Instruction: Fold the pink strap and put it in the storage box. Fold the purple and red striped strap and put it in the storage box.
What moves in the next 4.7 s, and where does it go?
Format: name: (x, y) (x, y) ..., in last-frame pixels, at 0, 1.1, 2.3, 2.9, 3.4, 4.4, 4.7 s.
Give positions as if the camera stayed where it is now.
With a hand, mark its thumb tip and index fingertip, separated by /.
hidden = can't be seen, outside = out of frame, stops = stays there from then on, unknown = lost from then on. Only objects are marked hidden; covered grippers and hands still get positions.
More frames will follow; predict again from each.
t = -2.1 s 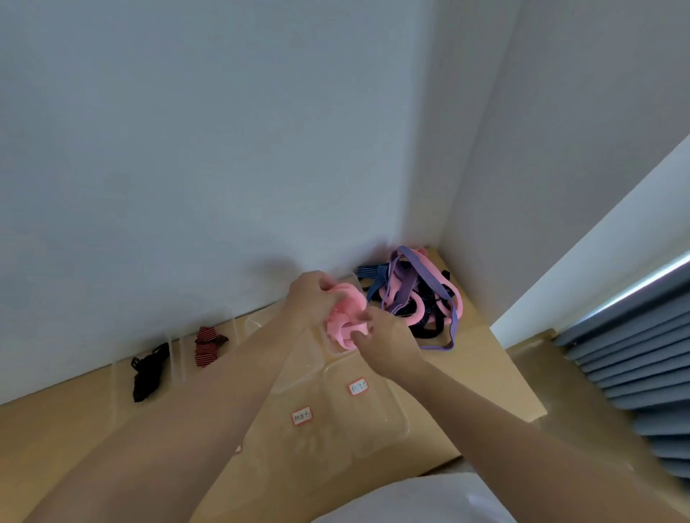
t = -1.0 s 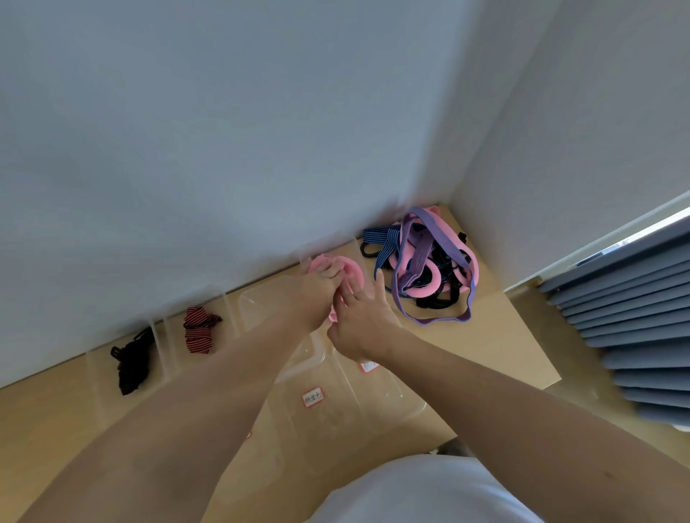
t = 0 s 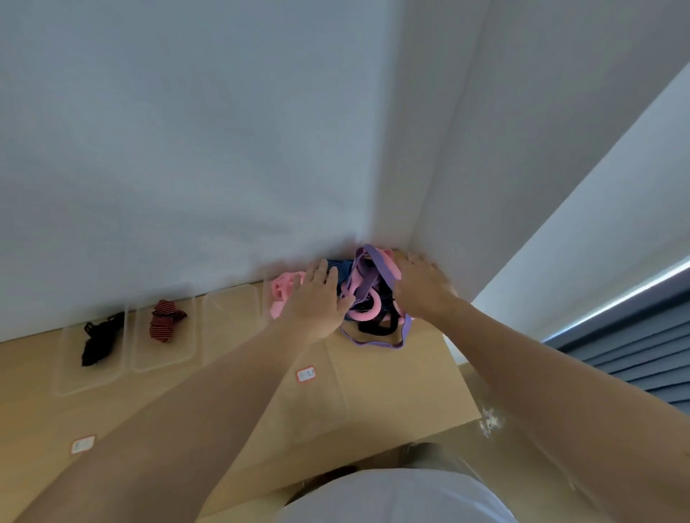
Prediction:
purple and red striped strap: (372, 280) (383, 281) (388, 266) (434, 293) (426, 280) (347, 326) (327, 341)
left hand: (350, 294)/(331, 266) (371, 271)/(379, 264) (399, 222)/(408, 218) (466, 276)/(456, 269) (441, 242)/(447, 239) (335, 269)/(352, 290) (331, 282)/(327, 318)
right hand: (404, 282)/(397, 263) (396, 265)/(396, 267) (413, 288)/(398, 283) (441, 232)/(428, 216) (464, 270)/(438, 252) (338, 293)/(346, 277) (323, 332)/(323, 345)

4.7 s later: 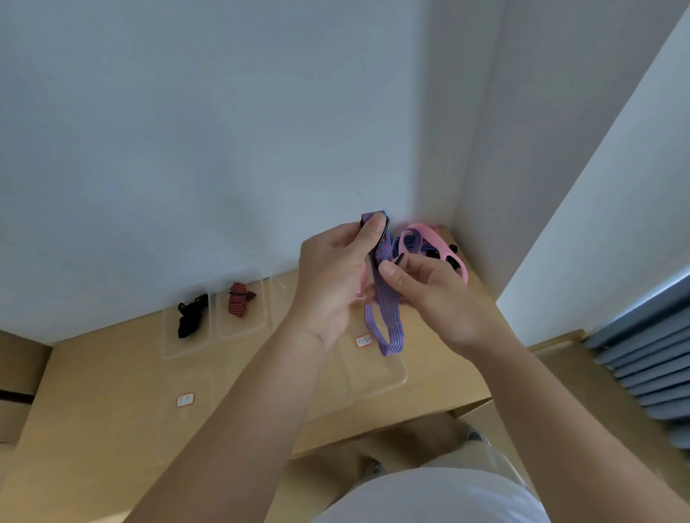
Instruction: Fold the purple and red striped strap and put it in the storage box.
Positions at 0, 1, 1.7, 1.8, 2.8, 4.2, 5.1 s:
purple and red striped strap: (385, 280) (406, 263) (503, 179) (510, 165) (487, 135) (519, 117) (500, 104)
left hand: (386, 220)/(385, 250) (388, 257)/(385, 260) (501, 180)/(495, 177) (513, 163)/(499, 162) (484, 128)/(472, 142) (508, 109)/(506, 114) (489, 108)/(482, 91)
right hand: (382, 265)/(382, 285) (424, 230)/(399, 246) (522, 203)/(502, 223) (536, 188)/(519, 221) (492, 131)/(491, 95) (524, 81)/(535, 83) (528, 95)/(511, 95)

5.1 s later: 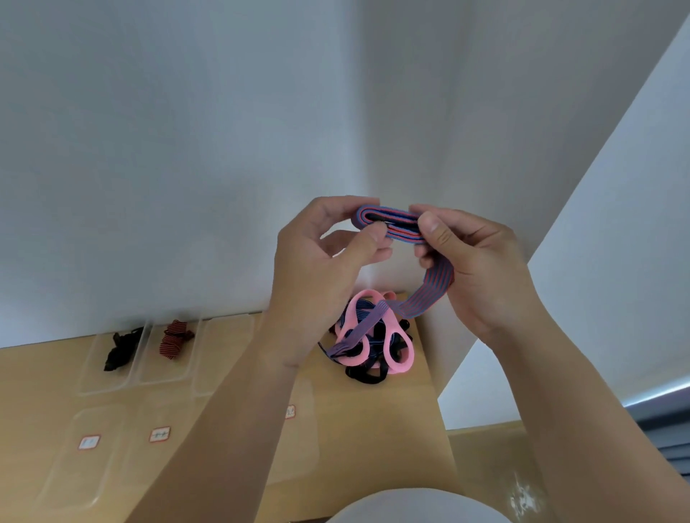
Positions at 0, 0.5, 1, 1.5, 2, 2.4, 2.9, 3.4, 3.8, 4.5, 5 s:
purple and red striped strap: (392, 224) (432, 230) (441, 270) (420, 246) (432, 236) (404, 214) (377, 243) (377, 264) (383, 272) (387, 239) (371, 247)
left hand: (375, 229)/(370, 208) (434, 251)/(427, 235) (429, 259)/(437, 231) (401, 240)/(401, 226) (409, 240)/(416, 216) (388, 217)/(378, 200) (358, 244)/(376, 222) (353, 262)/(370, 258) (352, 274)/(363, 263) (357, 256)/(359, 240) (351, 261)/(351, 252)
right hand: (426, 219)/(411, 214) (433, 199)/(406, 198) (427, 215)/(410, 250) (465, 205)/(401, 248) (409, 269)/(398, 224) (382, 247)/(384, 252) (396, 240)/(393, 252) (383, 241)/(381, 252) (369, 239)/(383, 257) (396, 242)/(414, 276) (382, 259)/(379, 291)

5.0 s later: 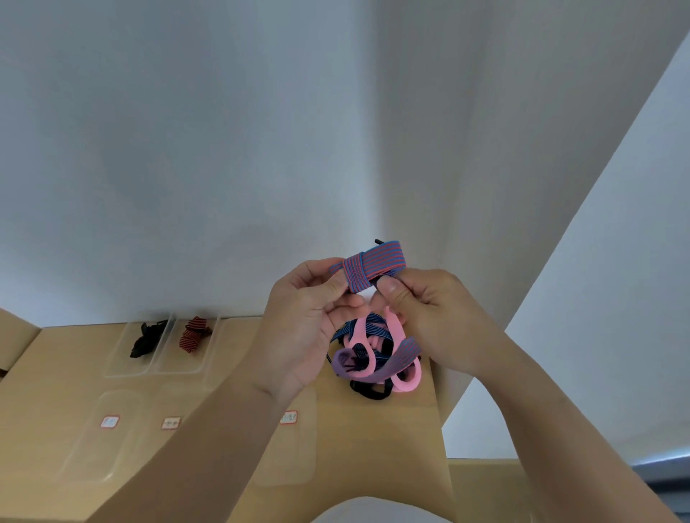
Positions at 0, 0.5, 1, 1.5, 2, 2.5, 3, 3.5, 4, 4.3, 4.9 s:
purple and red striped strap: (370, 265) (399, 264) (406, 274) (388, 261) (389, 270) (390, 276) (390, 263) (409, 276) (410, 265) (401, 271) (417, 276)
left hand: (350, 277)/(351, 268) (366, 277)/(370, 261) (383, 269)/(400, 276) (370, 264)/(370, 245) (371, 280)/(375, 248) (364, 283)/(381, 269) (383, 263)/(381, 260) (385, 273)/(400, 253) (402, 271)/(399, 266) (395, 287)/(386, 259) (385, 287)/(396, 276)
right hand: (380, 278)/(375, 309) (399, 247)/(401, 298) (396, 270)/(395, 306) (395, 283)/(408, 315) (411, 246)/(381, 304) (411, 250)/(402, 307) (412, 245)/(410, 294) (418, 240)/(401, 298) (420, 249)/(410, 326) (433, 247)/(410, 314) (411, 254)/(391, 293)

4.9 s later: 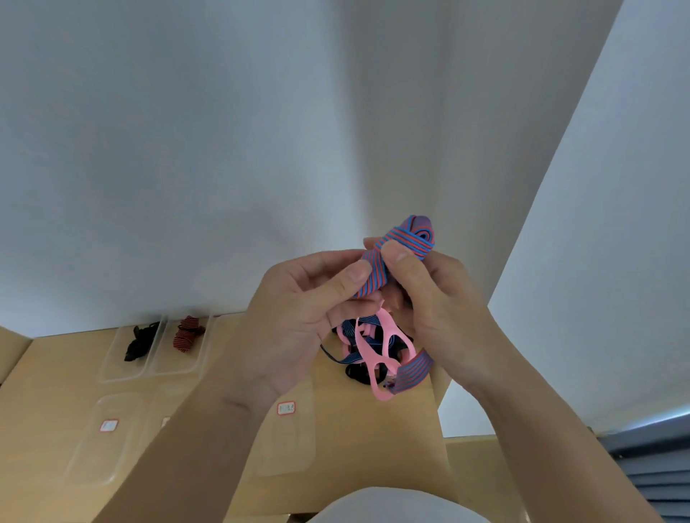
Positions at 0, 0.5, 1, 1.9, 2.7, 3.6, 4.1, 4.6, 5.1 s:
purple and red striped strap: (392, 254) (413, 247) (360, 250) (352, 225) (366, 274) (288, 285) (260, 299) (257, 304) (284, 300)
pink looped rubber band: (381, 353) (381, 353) (381, 353) (381, 353) (381, 353) (381, 353) (381, 353) (330, 369) (324, 362)
left hand: (360, 267)/(373, 256) (371, 269)/(377, 255) (377, 266)/(382, 232) (338, 233)/(325, 223) (361, 232)/(344, 289) (282, 212)/(318, 255) (262, 247)/(263, 278) (269, 266)/(264, 297) (268, 262)/(263, 286)
right hand: (382, 231)/(370, 274) (384, 228)/(389, 299) (342, 283)/(365, 291) (372, 227)/(358, 232) (324, 288)/(340, 267) (293, 248)/(301, 256) (292, 298)/(308, 305) (359, 333)/(359, 340) (368, 348)/(360, 343)

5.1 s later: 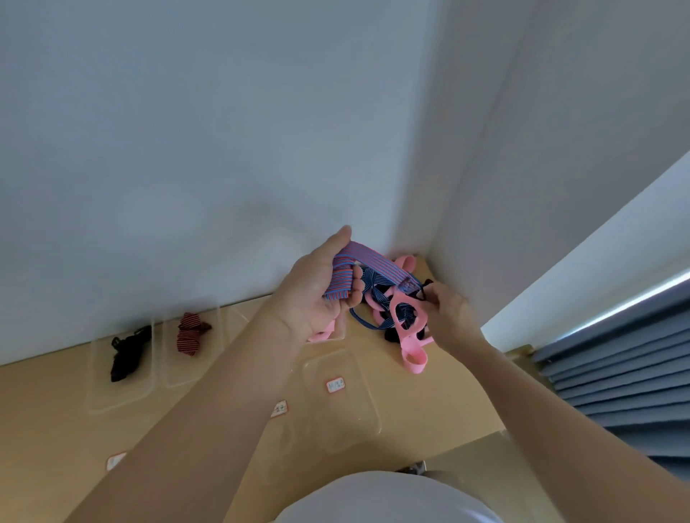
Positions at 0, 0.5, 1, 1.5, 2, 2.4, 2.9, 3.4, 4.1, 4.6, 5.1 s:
purple and red striped strap: (349, 273) (360, 282) (363, 286) (364, 290) (388, 310) (381, 301) (389, 298) (359, 291) (330, 299) (327, 319) (335, 286)
pink looped rubber band: (410, 327) (413, 338) (412, 339) (398, 336) (390, 360) stops
left hand: (356, 230)/(356, 257) (369, 246)/(368, 272) (373, 246)/(375, 274) (374, 249)/(383, 278) (414, 258)/(417, 287) (391, 238)/(398, 286) (383, 233)/(416, 285) (400, 271)/(380, 279) (360, 252)/(341, 273) (339, 263)/(332, 302) (322, 198)/(348, 244)
right hand: (427, 307)/(420, 304) (432, 320)/(429, 311) (434, 325)/(433, 323) (421, 326)/(433, 336) (405, 297)/(401, 324) (402, 296)/(405, 322) (379, 295)/(379, 271) (374, 293)/(391, 281) (346, 305)/(369, 315) (336, 313)/(365, 341) (321, 290)/(336, 282)

